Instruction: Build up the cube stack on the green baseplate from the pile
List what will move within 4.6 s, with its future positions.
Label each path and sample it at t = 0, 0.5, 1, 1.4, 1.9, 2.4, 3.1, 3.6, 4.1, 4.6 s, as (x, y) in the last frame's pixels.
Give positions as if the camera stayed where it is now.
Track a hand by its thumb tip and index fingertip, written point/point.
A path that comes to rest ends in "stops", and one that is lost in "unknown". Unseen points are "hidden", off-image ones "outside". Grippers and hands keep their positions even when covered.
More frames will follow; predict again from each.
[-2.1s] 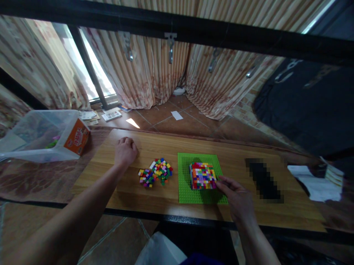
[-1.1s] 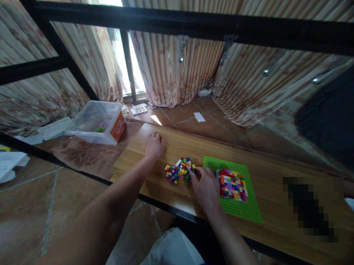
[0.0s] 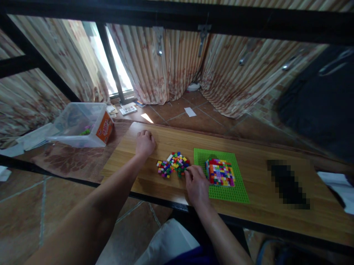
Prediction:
small purple brick: (185, 170) (232, 184) (233, 181) (232, 181) (232, 181) (231, 181) hidden hidden hidden hidden
small dark green brick: hidden hidden hidden hidden hidden hidden hidden (185, 171) (195, 183) (234, 184)
right hand: (188, 170)/(184, 171) (233, 189)/(230, 183) (236, 182)/(236, 181) (236, 182)/(235, 180) (236, 181)/(234, 183) (234, 180)/(235, 184) (223, 187)/(223, 188) (189, 173)/(183, 171) (198, 186)/(191, 180) (237, 188)/(234, 184)

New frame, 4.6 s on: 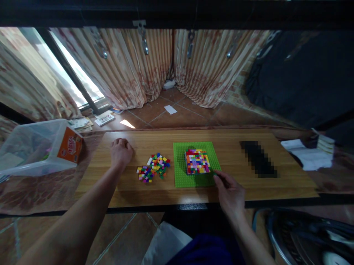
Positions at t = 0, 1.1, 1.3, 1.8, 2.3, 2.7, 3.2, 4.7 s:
small dark green brick: (213, 172) (215, 167) (210, 166) (208, 166) hidden hidden hidden hidden
right hand: (216, 176)/(213, 172) (217, 168)/(215, 165) (212, 164)/(210, 163) (210, 166)/(208, 164) (202, 169)/(204, 158) (212, 161)/(209, 153) (214, 156)/(206, 151) (166, 182)/(163, 182)

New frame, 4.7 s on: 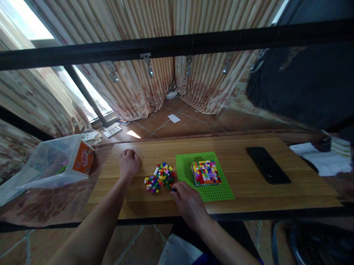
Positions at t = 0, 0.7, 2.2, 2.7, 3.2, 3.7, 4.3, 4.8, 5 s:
small blue brick: (173, 190) (235, 177) (210, 161) (211, 162) (210, 156) (210, 161) hidden hidden hidden
right hand: (174, 192)/(171, 192) (241, 174)/(235, 174) (213, 162)/(212, 159) (213, 164)/(211, 161) (213, 154)/(209, 157) (211, 160)/(208, 164) (216, 146)/(210, 151) (189, 152)/(191, 159) (189, 155)/(192, 161)

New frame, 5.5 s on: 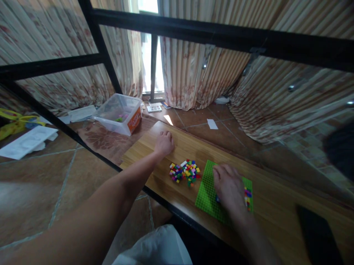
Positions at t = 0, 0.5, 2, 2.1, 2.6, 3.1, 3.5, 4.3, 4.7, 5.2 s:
small red brick: (199, 177) (197, 176) (250, 194) (249, 194) (251, 194) (244, 191) hidden hidden hidden hidden
right hand: (214, 171)/(211, 171) (199, 178)/(195, 179) (254, 198)/(248, 193) (253, 197)/(248, 193) (258, 191)/(251, 188) (251, 188)/(246, 186) (260, 193)/(247, 189) (217, 177)/(222, 169) (218, 176)/(220, 169) (184, 164)/(180, 161)

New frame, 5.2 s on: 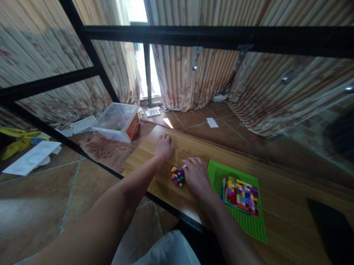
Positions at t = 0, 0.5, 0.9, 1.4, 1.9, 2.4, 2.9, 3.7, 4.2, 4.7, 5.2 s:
white brick: (184, 166) (186, 163) (188, 160) (204, 183) (204, 179) (266, 204) (254, 197) (253, 195) hidden hidden hidden
right hand: (186, 167)/(182, 164) (188, 164)/(184, 166) (190, 162)/(186, 163) (205, 184)/(201, 178) (205, 180)/(201, 175) (271, 207)/(265, 203) (260, 199)/(255, 199) (260, 194)/(255, 194) (259, 195)/(255, 192) (289, 208)/(279, 202) (209, 176)/(203, 170)

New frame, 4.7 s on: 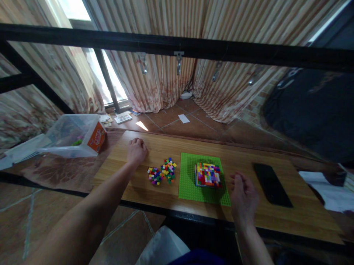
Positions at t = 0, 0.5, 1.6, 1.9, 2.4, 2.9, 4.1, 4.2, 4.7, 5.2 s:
small yellow brick: hidden (179, 163) (221, 179) (223, 176) (221, 175) (221, 172) hidden hidden hidden hidden
right hand: (237, 175)/(233, 173) (181, 169)/(176, 165) (224, 179)/(221, 177) (226, 174)/(224, 175) (225, 173)/(221, 173) (222, 171)/(220, 171) (217, 169)/(216, 169) (217, 169)/(218, 169) (173, 170)/(171, 169) (172, 168)/(168, 167)

